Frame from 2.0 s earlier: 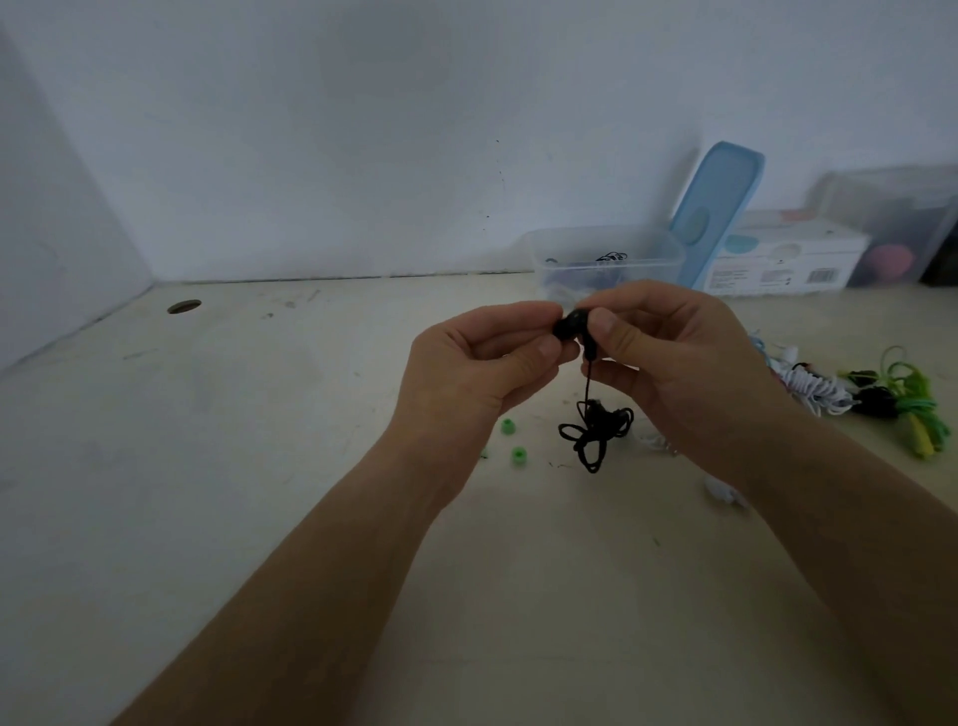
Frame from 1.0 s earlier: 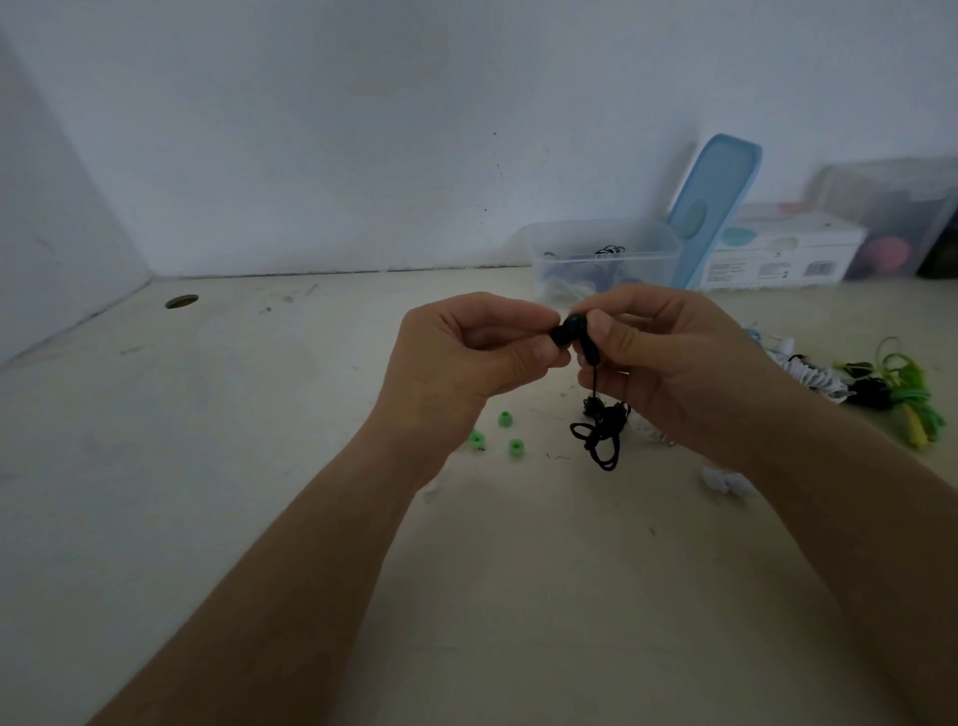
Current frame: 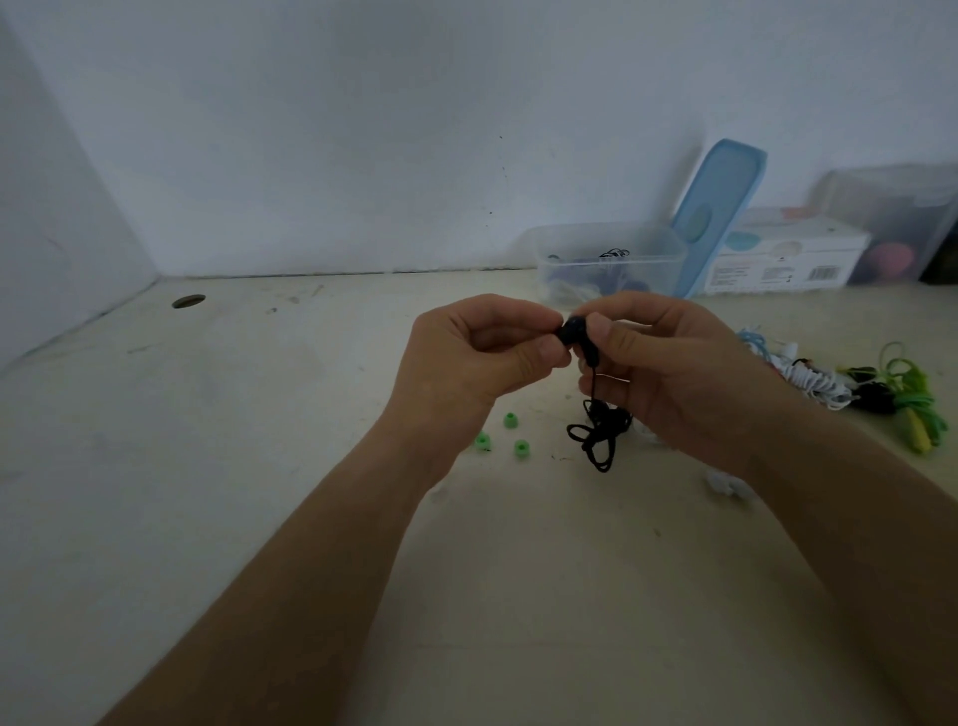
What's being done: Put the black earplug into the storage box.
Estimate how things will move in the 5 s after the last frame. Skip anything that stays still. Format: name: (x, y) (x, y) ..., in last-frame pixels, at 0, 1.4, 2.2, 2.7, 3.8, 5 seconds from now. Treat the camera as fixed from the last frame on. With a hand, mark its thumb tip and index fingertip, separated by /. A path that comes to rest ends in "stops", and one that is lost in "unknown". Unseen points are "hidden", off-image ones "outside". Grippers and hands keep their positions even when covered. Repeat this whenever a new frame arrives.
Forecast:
black wired earphones: (602, 419) (587, 404) (595, 410) (584, 406) (582, 415) (581, 415)
black silicone ear tip: (564, 334) (546, 371) (556, 443) (598, 461) stops
black silicone ear tip: hidden hidden hidden (423, 450) (517, 348) (532, 352)
left hand: (557, 353)/(556, 324) (542, 383)/(556, 356) (556, 416)/(561, 392) (432, 414)/(424, 415) (513, 366)/(516, 340) (520, 365)/(529, 342)
right hand: (589, 329)/(571, 330) (589, 347)/(598, 353) (574, 349)/(580, 341) (563, 364)/(545, 345) (551, 368)/(553, 339) (559, 359)/(553, 331)

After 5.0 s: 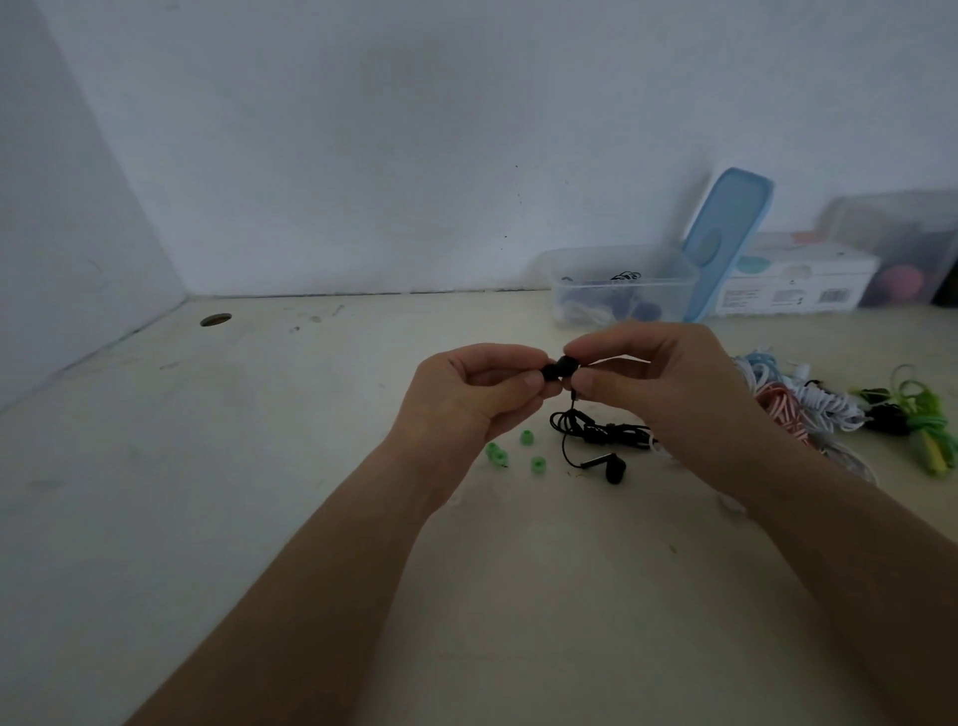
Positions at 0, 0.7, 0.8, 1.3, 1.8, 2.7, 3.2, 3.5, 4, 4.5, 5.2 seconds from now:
black wired earphones: (597, 433) (600, 435) (599, 435) (597, 435) (598, 436) (599, 438) (600, 438) (599, 437) (599, 438) (591, 428) (661, 199)
left hand: (538, 384)/(546, 362) (543, 387)/(546, 365) (543, 389)/(548, 369) (542, 388)/(546, 367) (543, 387)/(547, 367) (549, 382)/(554, 362) (552, 384)/(558, 350) (543, 377)/(579, 348) (553, 375)/(570, 345) (541, 386)/(560, 366) (585, 229)/(579, 213)
right hand: (575, 378)/(570, 351) (574, 385)/(569, 354) (574, 386)/(568, 357) (573, 386)/(568, 358) (572, 388)/(568, 358) (575, 380)/(575, 358) (577, 379)/(577, 359) (573, 384)/(588, 362) (579, 366)/(574, 359) (581, 438)/(571, 417) (650, 181)/(653, 178)

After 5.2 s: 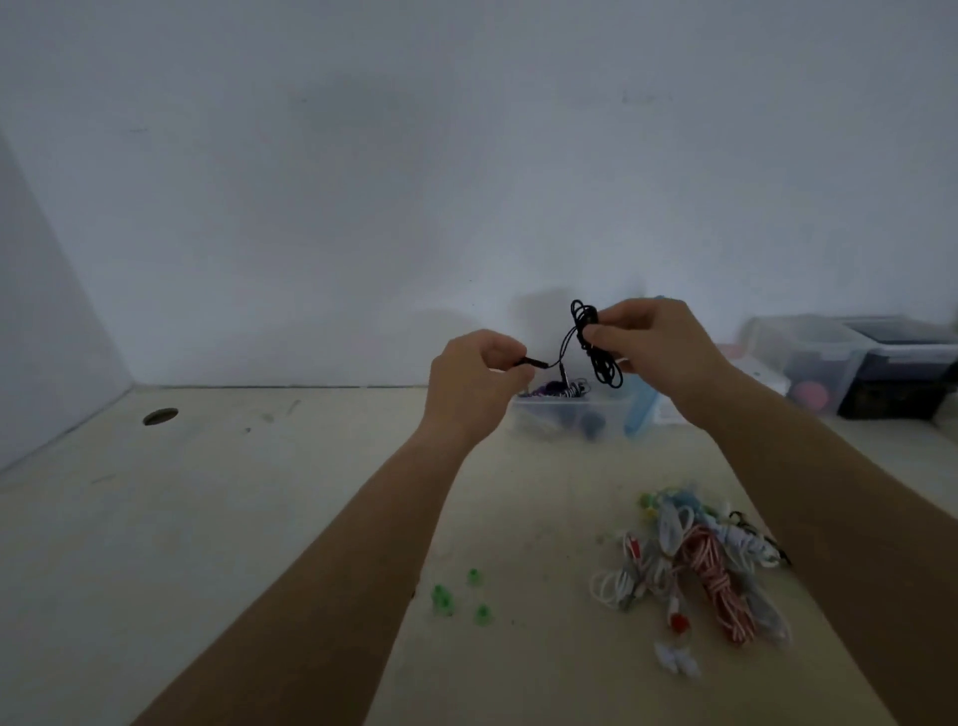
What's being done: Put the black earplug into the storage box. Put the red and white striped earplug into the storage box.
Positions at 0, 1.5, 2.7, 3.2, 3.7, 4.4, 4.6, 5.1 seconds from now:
black wired earphones: (596, 344) (565, 386) stops
red and white striped earphones: (717, 584) (740, 601) (687, 470) (600, 543) (617, 636) (579, 633) (575, 611) (572, 609)
left hand: (529, 368)/(524, 352) (682, 549)/(684, 508) (641, 527)/(607, 462) (504, 545)/(521, 537) (489, 579)/(502, 556) (487, 502)/(490, 507) (450, 469)/(458, 482) (446, 548)/(450, 538)
right hand: (586, 330)/(588, 325) (713, 572)/(742, 568) (663, 441)/(648, 439) (573, 520)/(582, 487) (594, 592)/(601, 556) (501, 515)/(494, 516) (518, 481)/(512, 486) (512, 490)/(508, 491)

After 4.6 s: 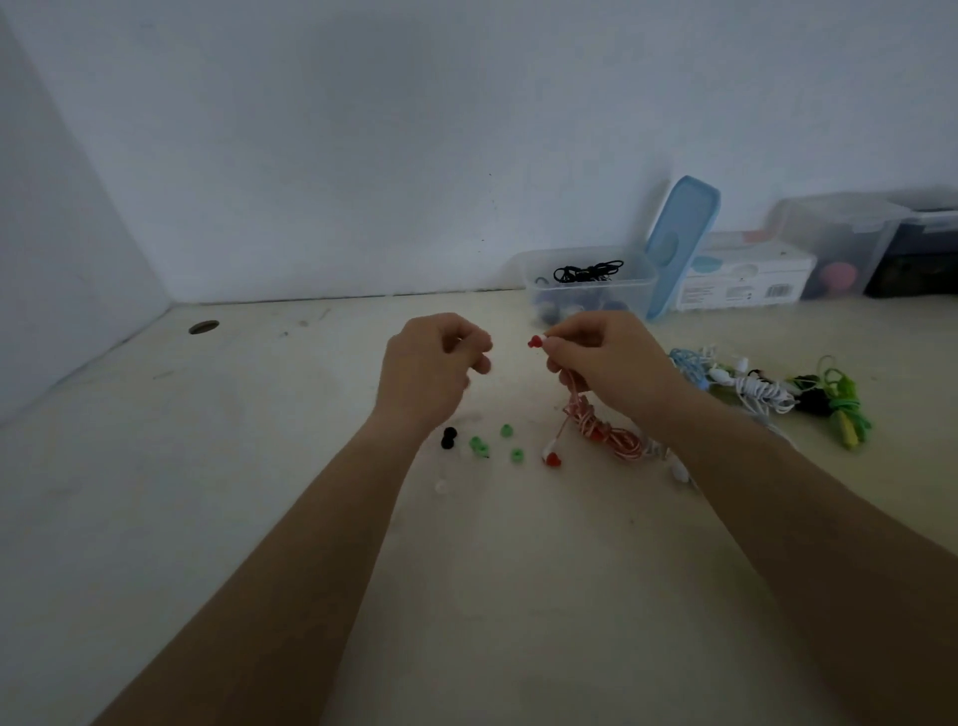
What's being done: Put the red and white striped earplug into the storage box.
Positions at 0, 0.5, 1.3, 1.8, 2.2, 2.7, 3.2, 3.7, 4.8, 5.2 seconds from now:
translucent white ear tip: hidden hidden (513, 361) (522, 365) (522, 369) (526, 380) stops
left hand: (481, 333)/(489, 345) (480, 411)/(483, 402) (508, 373)/(514, 351) (518, 379)/(519, 354) (515, 378)/(521, 357) (525, 388)/(524, 368) stops
right hand: (546, 340)/(540, 344) (540, 351)/(536, 353) (544, 359)/(537, 348) (536, 365)/(528, 354) (538, 371)/(527, 355) (540, 380)/(527, 364) (537, 374)/(528, 361) (536, 373)/(525, 360) (531, 374)/(522, 365) (531, 376)/(523, 368)

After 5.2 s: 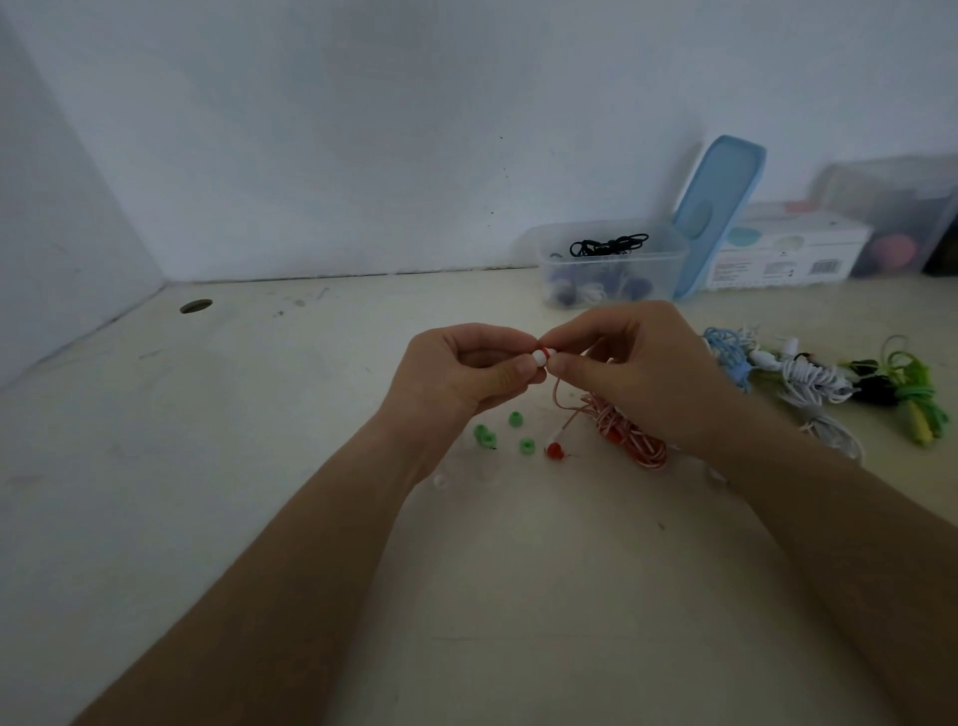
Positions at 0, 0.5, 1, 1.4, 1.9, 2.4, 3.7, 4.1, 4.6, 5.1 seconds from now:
red and white striped earphones: (623, 431) (623, 431) (622, 431) (630, 442) (570, 429) (569, 417) (616, 429) (600, 428) stops
translucent white ear tip: hidden hidden hidden hidden hidden hidden (507, 362) (520, 364) (526, 368) (530, 366)
left hand: (541, 365)/(537, 347) (538, 363)/(539, 343) (520, 350)/(528, 337) (447, 389)/(453, 385) (484, 440)/(483, 426) (486, 446)/(460, 431) (500, 363)/(516, 358) (514, 372)/(518, 358) (524, 378)/(522, 358) (519, 376)/(527, 363)
right hand: (545, 356)/(536, 347) (549, 351)/(536, 337) (549, 345)/(532, 326) (549, 371)/(540, 362) (550, 427)/(527, 422) (543, 432)/(537, 429) (552, 359)/(535, 356) stops

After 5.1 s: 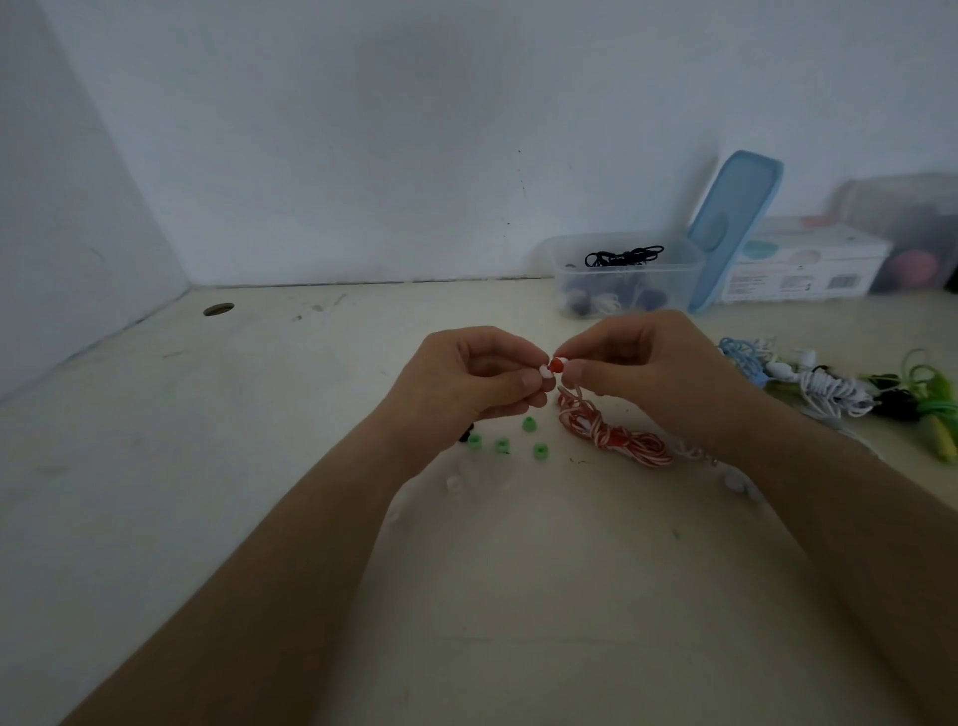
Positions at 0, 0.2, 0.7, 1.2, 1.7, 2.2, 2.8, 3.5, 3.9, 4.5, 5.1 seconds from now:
left hand: (534, 380)/(542, 368) (538, 385)/(542, 372) (544, 390)/(542, 373) (543, 390)/(543, 373) (541, 376)/(539, 362) (546, 377)/(544, 363) (547, 385)/(548, 369) (548, 365)/(545, 353) (544, 371)/(542, 355) (542, 370)/(546, 360) (546, 359)/(547, 353)

